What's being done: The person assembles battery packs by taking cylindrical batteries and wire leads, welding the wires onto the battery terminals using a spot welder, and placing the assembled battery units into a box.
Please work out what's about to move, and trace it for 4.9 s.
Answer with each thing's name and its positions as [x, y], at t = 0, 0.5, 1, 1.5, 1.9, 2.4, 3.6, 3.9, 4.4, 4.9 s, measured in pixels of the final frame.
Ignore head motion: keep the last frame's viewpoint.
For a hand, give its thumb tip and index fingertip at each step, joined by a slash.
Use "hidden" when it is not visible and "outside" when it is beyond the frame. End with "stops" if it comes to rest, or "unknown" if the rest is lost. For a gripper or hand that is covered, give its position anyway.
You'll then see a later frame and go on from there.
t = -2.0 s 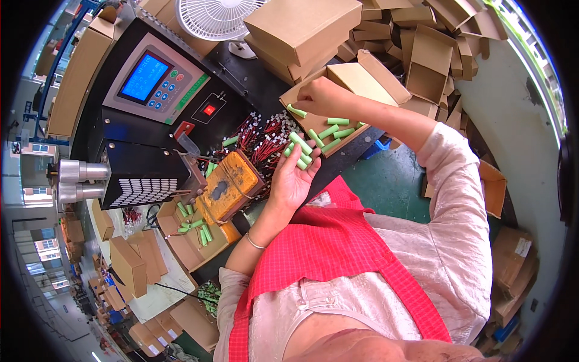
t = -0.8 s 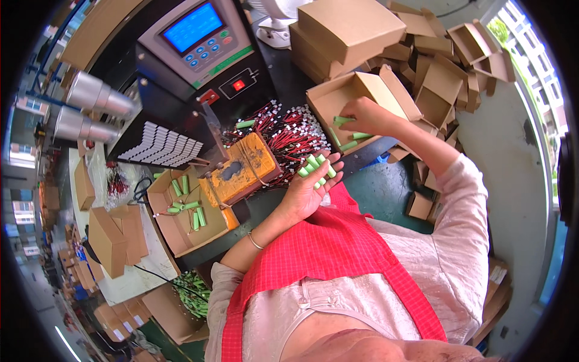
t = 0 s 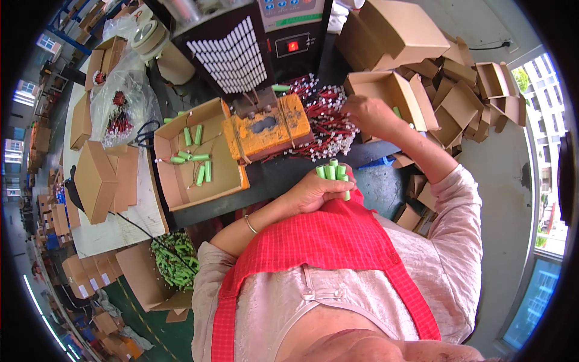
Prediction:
bunch of green batteries: [333, 175] [328, 204] [283, 158] [259, 143] [254, 127] [247, 134] [249, 131] [254, 131] [204, 138] [224, 142]
red and black wire lead: hidden [347, 79] [325, 168] [297, 132] [277, 116] [277, 118] [279, 124] [276, 118] hidden hidden
left hand: [347, 183]/[350, 171] [337, 221]/[342, 209] [299, 162]/[299, 146] [280, 143]/[274, 133] [267, 126]/[256, 118] [263, 126]/[256, 119] [265, 133]/[256, 122] [265, 126]/[258, 118] [219, 132]/[210, 124] [245, 137]/[236, 125]
right hand: [353, 116]/[347, 113] [361, 87]/[363, 83] [336, 174]/[335, 171] [304, 132]/[303, 135] [283, 118]/[286, 123] [286, 118]/[285, 119] [288, 132]/[286, 130] [280, 122]/[281, 128] [330, 97]/[330, 93] [326, 98]/[326, 99]

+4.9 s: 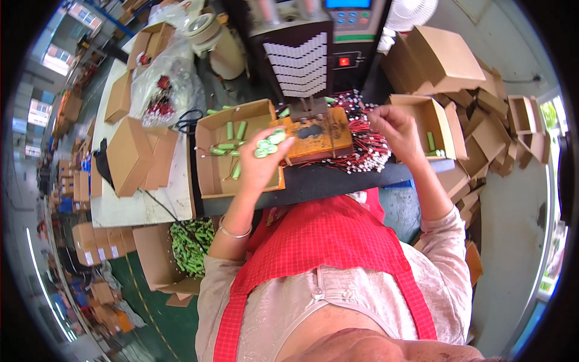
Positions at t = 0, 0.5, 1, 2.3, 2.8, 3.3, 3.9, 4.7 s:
bunch of green batteries: [270, 143] [303, 135] [298, 137] [251, 140] [248, 149] [301, 134] stops
red and black wire lead: [366, 111] [324, 128] [327, 148] hidden hidden hidden hidden hidden
red and black wire lead: hidden hidden hidden [363, 111] [387, 119] [342, 139] [340, 136] [329, 132]
left hand: [290, 142]/[283, 129] [315, 133]/[308, 124] [309, 139]/[304, 128] [267, 138]/[259, 129] [269, 151]/[261, 135] [312, 136]/[303, 125] [314, 135]/[308, 127] [313, 137]/[305, 130]
right hand: [371, 117]/[370, 119] [331, 131]/[332, 135] [337, 153]/[337, 150] [378, 121]/[373, 115] [397, 128]/[399, 124] [365, 153]/[366, 151] [356, 149]/[357, 147] [340, 142]/[340, 140]

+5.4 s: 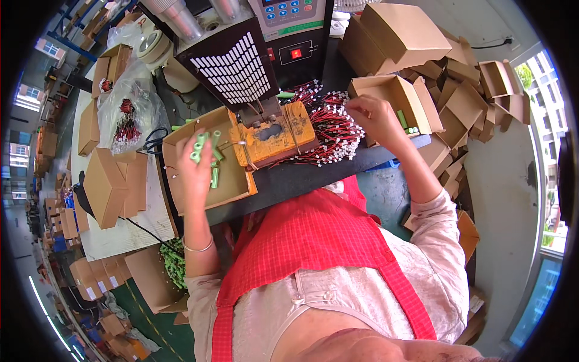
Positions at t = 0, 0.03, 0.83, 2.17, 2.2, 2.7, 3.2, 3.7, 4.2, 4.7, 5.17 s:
bunch of green batteries: [199, 148] [193, 151] [254, 150] [261, 135] [260, 136] [262, 134] [252, 135] [193, 162] [236, 143] [259, 133] [265, 131]
red and black wire lead: hidden hidden [346, 115] [290, 131] [290, 131] [281, 128] [275, 124] hidden hidden hidden hidden
red and black wire lead: hidden hidden hidden hidden hidden hidden hidden hidden [356, 131] [330, 129] [300, 127]
left hand: [209, 141]/[203, 130] [205, 145]/[199, 134] [268, 147]/[267, 131] [272, 134]/[265, 125] [271, 136]/[264, 127] [272, 137]/[266, 127] [265, 133]/[262, 128] [200, 162]/[195, 153] [252, 143]/[247, 137] [273, 134]/[267, 129] [277, 131]/[271, 124]
right hand: [350, 113]/[348, 106] [351, 116]/[350, 109] [352, 117]/[354, 117] [297, 132]/[300, 137] [299, 137]/[300, 140] [285, 129]/[287, 136] [287, 120]/[286, 129] [361, 130]/[353, 118] [365, 132]/[363, 129] [341, 132]/[345, 135] [317, 133]/[319, 136]

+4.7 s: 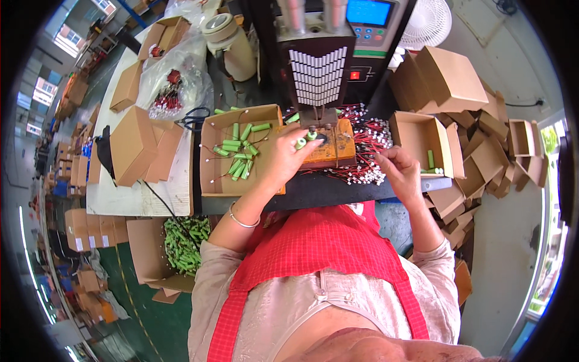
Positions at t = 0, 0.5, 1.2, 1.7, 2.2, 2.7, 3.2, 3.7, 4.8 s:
bunch of green batteries: [305, 139] [311, 138] [303, 143] [307, 138] [238, 137] [251, 148] [313, 160] [325, 150] [315, 136]
red and black wire lead: [369, 152] [343, 144] [339, 139] [327, 137] hidden hidden hidden hidden hidden
red and black wire lead: hidden hidden hidden hidden hidden [368, 162] [392, 134] [364, 170] [328, 136]
left hand: [318, 143]/[312, 137] [323, 142]/[317, 134] [317, 153]/[315, 137] [314, 141]/[312, 134] [252, 128]/[243, 113] [256, 153]/[260, 143] [325, 170]/[324, 155] [334, 158]/[335, 147] [315, 145]/[313, 136]
right hand: [378, 157]/[380, 161] [357, 153]/[358, 156] [349, 148]/[347, 151] [334, 142]/[333, 146] [386, 135]/[384, 131] [368, 169]/[376, 162] [404, 136]/[403, 142] [381, 166]/[379, 163] [335, 141]/[332, 145]

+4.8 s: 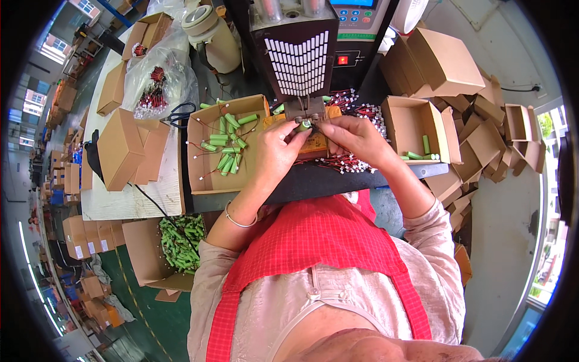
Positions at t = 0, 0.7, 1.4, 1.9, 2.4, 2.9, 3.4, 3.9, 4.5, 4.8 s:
bunch of green batteries: hidden hidden hidden hidden hidden [391, 138] [382, 137] [377, 139] [380, 147] [375, 145]
left hand: [305, 134]/[303, 126] [303, 133]/[300, 123] [268, 138]/[263, 124] [405, 164]/[405, 157] [411, 157]/[414, 136] [404, 137]/[403, 135] [388, 130]/[390, 126] [384, 135]/[384, 132] [387, 143]/[386, 139] [381, 139]/[382, 139]
right hand: [325, 130]/[322, 134] [324, 136]/[323, 130] [388, 135]/[388, 127] [411, 156]/[420, 151] [414, 149]/[418, 147] [408, 150]/[408, 145] [405, 155]/[406, 147] [388, 148]/[392, 151] [400, 143]/[400, 145] [397, 146]/[395, 151]

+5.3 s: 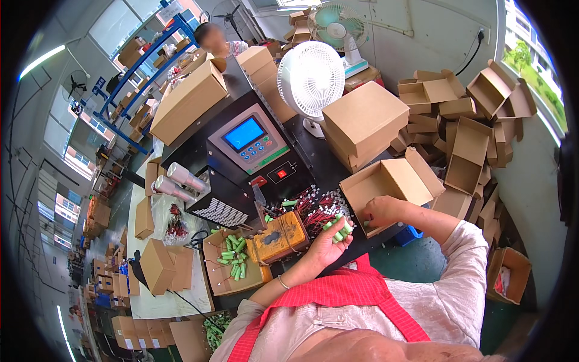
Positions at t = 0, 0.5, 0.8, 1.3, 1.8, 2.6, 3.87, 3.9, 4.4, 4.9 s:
open cardboard box with lid flap: [385, 189] [385, 189] [385, 189] [385, 189] [385, 189] [385, 189] [384, 188] [387, 187] [482, 173] hidden
bunch of green batteries: [339, 228] [336, 220] [342, 228] [341, 231] [340, 234] [355, 261] [351, 267] [351, 267] [356, 275] [360, 279]
green cylindrical battery: [367, 223] [359, 194] [348, 215] hidden hidden hidden hidden hidden hidden hidden
left hand: [340, 220]/[343, 219] [345, 221]/[344, 208] [346, 226]/[347, 217] [345, 228]/[347, 221] [344, 228]/[348, 226] [363, 257]/[370, 257] [359, 268]/[364, 267] [359, 269]/[364, 268] [367, 280]/[369, 279] [370, 287]/[363, 288]
right hand: [369, 225]/[368, 221] [361, 200]/[362, 196] [352, 219]/[351, 215] [354, 225]/[353, 221] [362, 226]/[362, 221] [354, 229]/[355, 214] [359, 230]/[362, 221] [362, 230]/[364, 224] [471, 195]/[473, 202] [368, 219]/[367, 213]

